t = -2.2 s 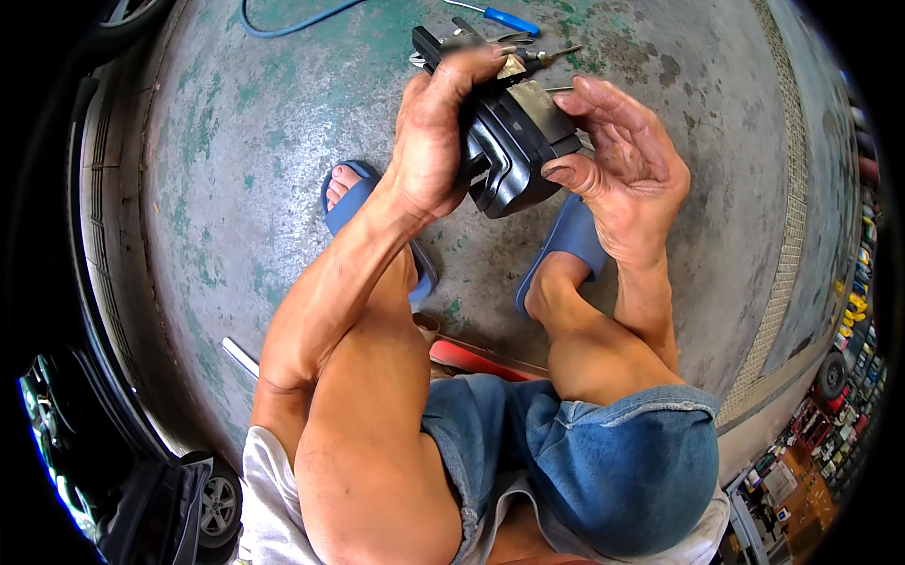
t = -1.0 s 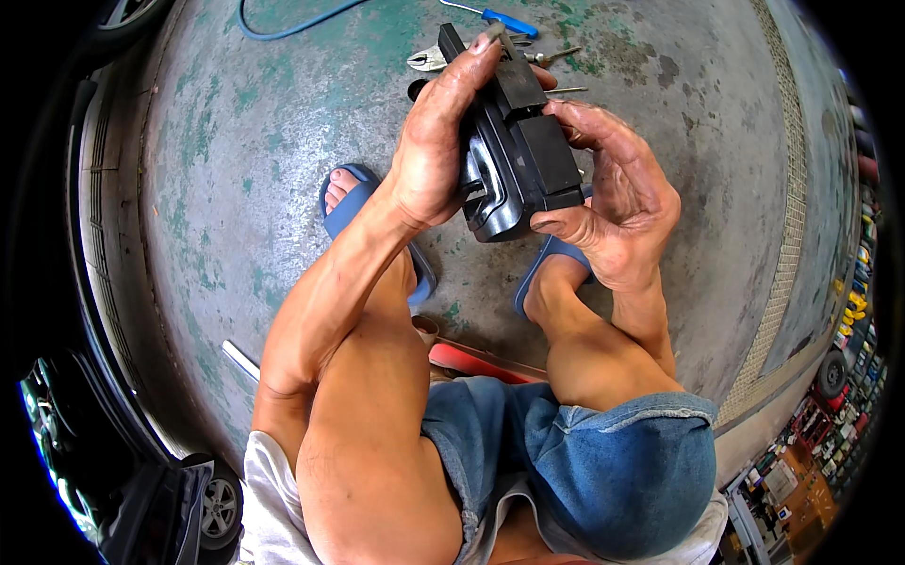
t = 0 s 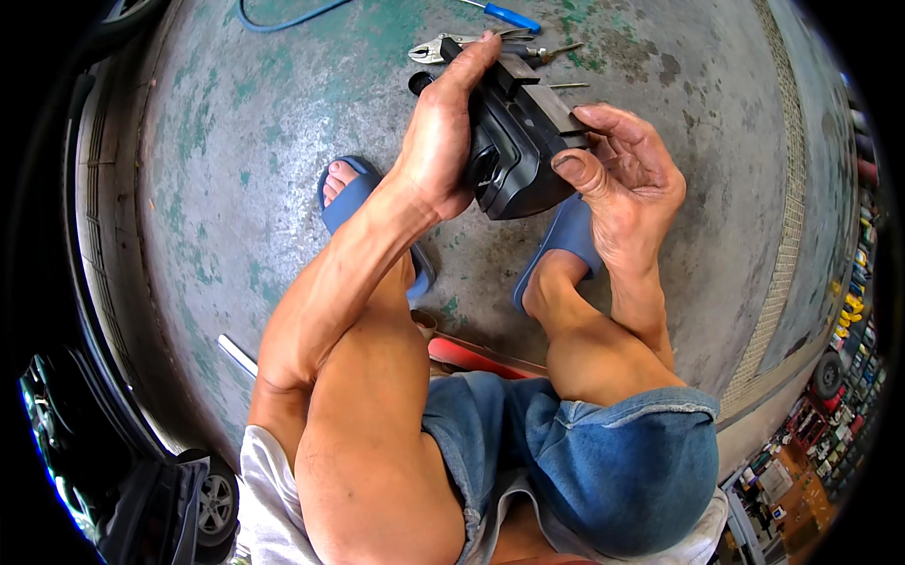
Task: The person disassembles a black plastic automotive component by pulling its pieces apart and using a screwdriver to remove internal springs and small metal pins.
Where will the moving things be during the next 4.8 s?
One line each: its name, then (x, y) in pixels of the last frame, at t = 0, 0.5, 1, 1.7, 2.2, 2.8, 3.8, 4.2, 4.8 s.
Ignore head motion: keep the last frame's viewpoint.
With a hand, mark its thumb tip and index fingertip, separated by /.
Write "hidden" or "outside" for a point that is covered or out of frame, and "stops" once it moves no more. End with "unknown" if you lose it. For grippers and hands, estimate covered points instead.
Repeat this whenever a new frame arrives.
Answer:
black plastic automotive housing: (512, 137) (507, 123) (504, 119) (503, 117) (494, 111) (493, 109) (507, 118) (509, 124) (514, 129)
small black plastic end block: (573, 143) (569, 127) (569, 119) (574, 119) (572, 120) (584, 118) (568, 120) (561, 120) (569, 123)
left hand: (479, 40)/(536, 63) (471, 36)/(526, 62) (465, 33)/(523, 49) (452, 23)/(521, 42) (431, 17)/(503, 33) (428, 22)/(499, 40) (448, 29)/(507, 46) (467, 37)/(526, 53) (475, 47)/(522, 60)
right hand: (549, 164)/(581, 108) (556, 141)/(584, 111) (558, 137)/(587, 106) (564, 144)/(597, 103) (577, 156)/(607, 107) (591, 142)/(607, 107) (565, 140)/(588, 111) (556, 135)/(577, 110) (557, 138)/(582, 108)

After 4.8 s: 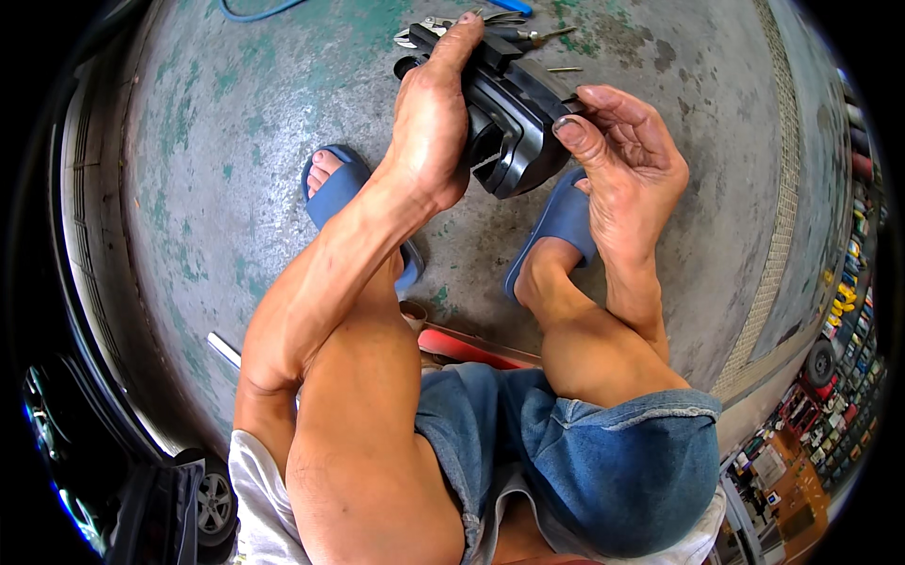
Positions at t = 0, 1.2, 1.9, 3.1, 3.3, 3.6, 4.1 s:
black plastic automotive housing: (509, 113) (483, 111) (348, 84) (436, 70) (432, 67) (437, 72) (458, 79)
small black plastic end block: (568, 107) hidden hidden (457, 27) (465, 31) (485, 37) (516, 71)
long silver bolt: hidden hidden hidden (514, 45) (512, 49) (537, 62) (546, 86)
left hand: (468, 27)/(518, 42) (424, 19)/(497, 47) (268, 38)/(334, 21) outside/(435, 3) outside/(416, 4) outside/(429, 1) outside/(461, 9)
right hand: (555, 123)/(582, 92) (550, 126)/(564, 73) (453, 125)/(448, 117) (567, 99)/(565, 66) (564, 98)/(559, 69) (571, 111)/(581, 78) (569, 118)/(574, 88)

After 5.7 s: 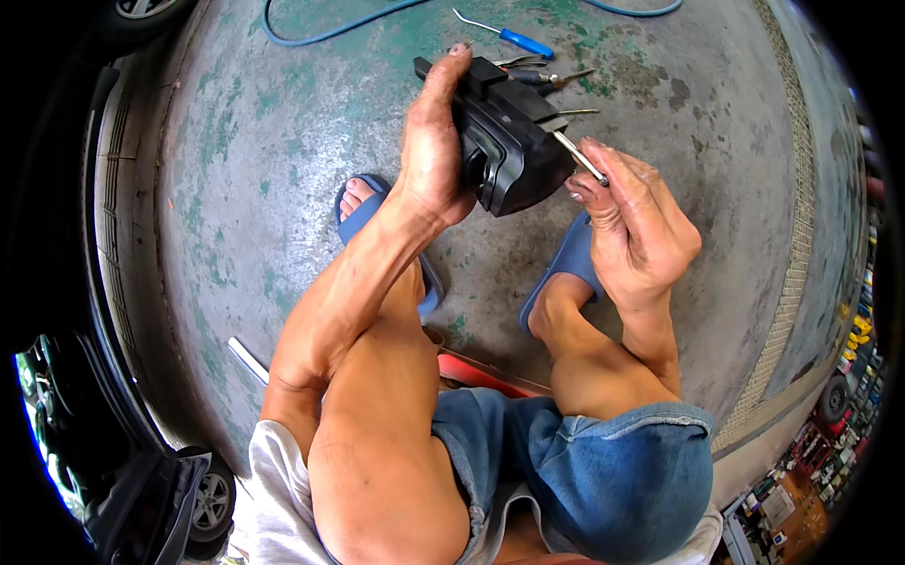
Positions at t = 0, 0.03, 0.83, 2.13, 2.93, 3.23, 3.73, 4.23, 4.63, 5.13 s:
black plastic automotive housing: (502, 138) (511, 142) (514, 155) (518, 148) (514, 145) (514, 145) (514, 144) (514, 140) (512, 142) (501, 145)
small black plastic end block: (552, 126) (562, 140) (571, 170) (576, 164) (577, 167) (577, 166) (579, 165) (581, 170) (570, 155) (554, 149)
long silver bolt: (580, 157) (581, 164) (581, 192) (589, 181) (587, 184) (587, 183) (588, 180) (590, 182) (583, 170) (568, 167)
left hand: (457, 50)/(516, 84) (465, 51)/(521, 87) (469, 62)/(532, 89) (456, 57)/(518, 76) (436, 54)/(519, 75) unknown
right hand: (563, 182)/(583, 144) (566, 178)/(587, 142) (552, 217)/(586, 157) (560, 195)/(601, 178) (563, 188)/(598, 182) (562, 191)/(598, 183) (565, 184)/(595, 172) (569, 185)/(596, 177) (553, 174)/(588, 165) (540, 179)/(575, 160)

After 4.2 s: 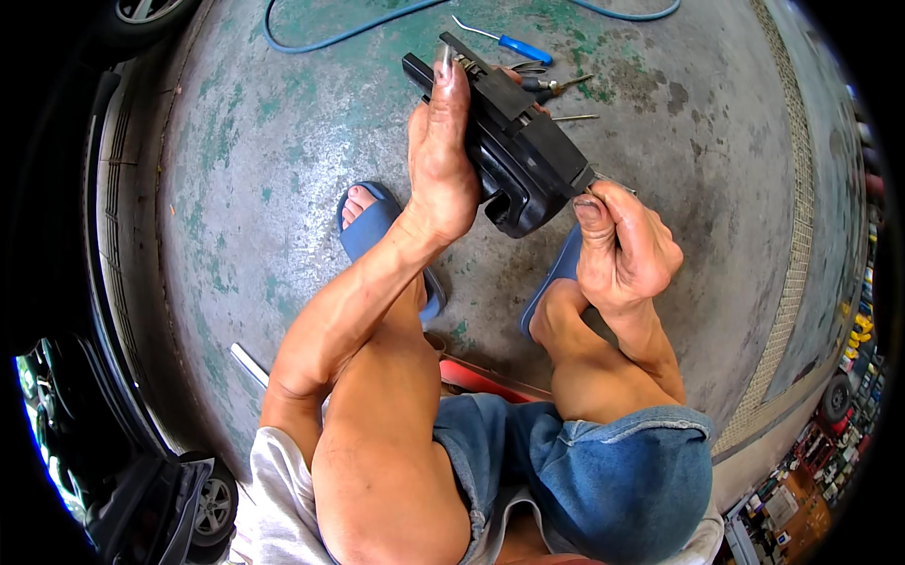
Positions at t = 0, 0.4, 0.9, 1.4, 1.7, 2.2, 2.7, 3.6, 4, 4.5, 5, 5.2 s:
black plastic automotive housing: (515, 148) (512, 150) (502, 153) (501, 157) (498, 159) (498, 156) (498, 157) (494, 154) (504, 153) (508, 153) stops
small black plastic end block: (581, 178) (570, 163) (554, 157) (548, 157) (542, 157) (542, 159) (545, 160) (543, 158) (552, 170) (564, 181) stops
long silver bolt: (590, 189) (583, 178) (569, 175) (564, 176) (559, 175) (559, 175) (562, 177) (560, 175) (564, 188) (577, 196) stops
left hand: (431, 65)/(514, 83) (459, 67)/(514, 86) (458, 74)/(524, 97) (463, 75)/(518, 102) (469, 81)/(519, 107) (460, 74)/(508, 102) (462, 74)/(507, 101) (451, 71)/(503, 95) (454, 67)/(508, 88) (460, 74)/(522, 96) stops
right hand: (569, 193)/(595, 185) (553, 182)/(588, 173) (540, 187)/(575, 168) (540, 186)/(571, 169) (534, 185)/(567, 170) (525, 191)/(570, 165) (527, 186)/(571, 151) (532, 187)/(569, 162) (533, 200)/(580, 164) (519, 184)/(563, 150) unknown

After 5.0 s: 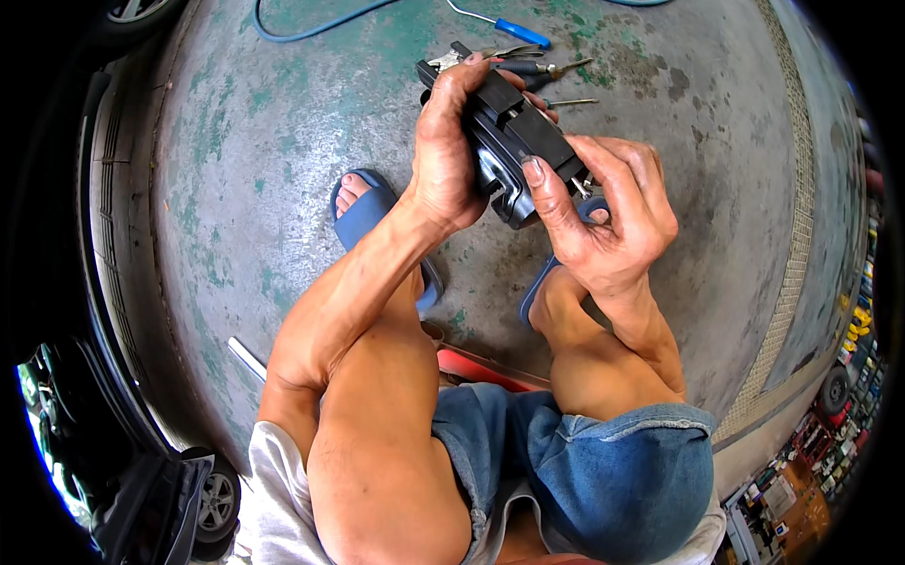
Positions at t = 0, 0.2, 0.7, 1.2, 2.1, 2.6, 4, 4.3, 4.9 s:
black plastic automotive housing: (509, 141) (508, 141) (452, 136) (401, 113) (470, 113) (470, 113) (422, 113) (435, 96) (424, 84)
small black plastic end block: (568, 169) (567, 168) hidden hidden (474, 101) (475, 96) (412, 89) (426, 70) (429, 57)
long silver bolt: (581, 186) (579, 186) hidden hidden (483, 110) (488, 103) (425, 94) (441, 73) (449, 61)
orange and black screwdriver: (550, 75) (550, 75) (550, 75) (550, 75) (550, 75) (550, 75) (568, 98) (647, 116) (645, 133)
L-shaped metal socket wrench: hidden hidden (642, 186) (642, 186) (560, 170) (533, 172) (532, 200) stops
left hand: (462, 56)/(527, 83) (460, 58)/(523, 83) (421, 78)/(462, 86) (379, 82)/(403, 83) (432, 57)/(445, 54) (441, 56)/(452, 62) (375, 59)/(389, 65) (382, 45)/(398, 54) (373, 35)/(389, 42)

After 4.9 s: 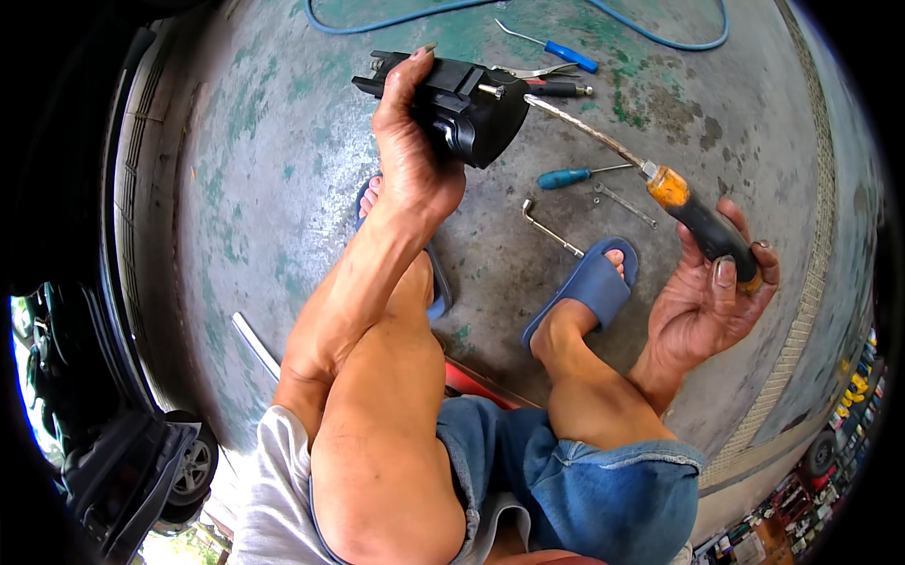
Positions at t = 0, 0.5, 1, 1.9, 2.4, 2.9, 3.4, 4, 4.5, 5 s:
black plastic automotive housing: (464, 109) (465, 114) (465, 114) (472, 117) (474, 126) (465, 122) (449, 124) (446, 135) stops
small black plastic end block: (472, 83) (474, 88) (473, 89) (501, 102) (500, 107) (495, 108) (489, 125) (489, 138) (489, 145) (486, 149)
long silver bolt: (491, 90) (492, 96) (491, 97) (519, 110) (517, 115) (510, 117) (499, 136) (498, 150) (497, 155) (493, 160)
orange and black screwdriver: (667, 188) (652, 182) (656, 189) (659, 197) (656, 208) (645, 208) (588, 235) (585, 254) (576, 259) (570, 258)
left hand: (422, 54)/(436, 61) (421, 58)/(433, 64) (421, 57)/(435, 66) (442, 63)/(452, 68) (440, 71)/(456, 78) (439, 70)/(449, 72) (440, 79)/(450, 76) (441, 86)/(452, 87) (441, 84)/(449, 93) (444, 94)/(451, 96)
right hand: (729, 264)/(761, 236) (717, 255)/(754, 228) (719, 266)/(758, 239) (727, 270)/(762, 246) (704, 264)/(743, 260) (704, 257)/(721, 240) (587, 257)/(601, 217) (586, 271)/(595, 230) (585, 278)/(570, 244) (564, 275)/(566, 232)

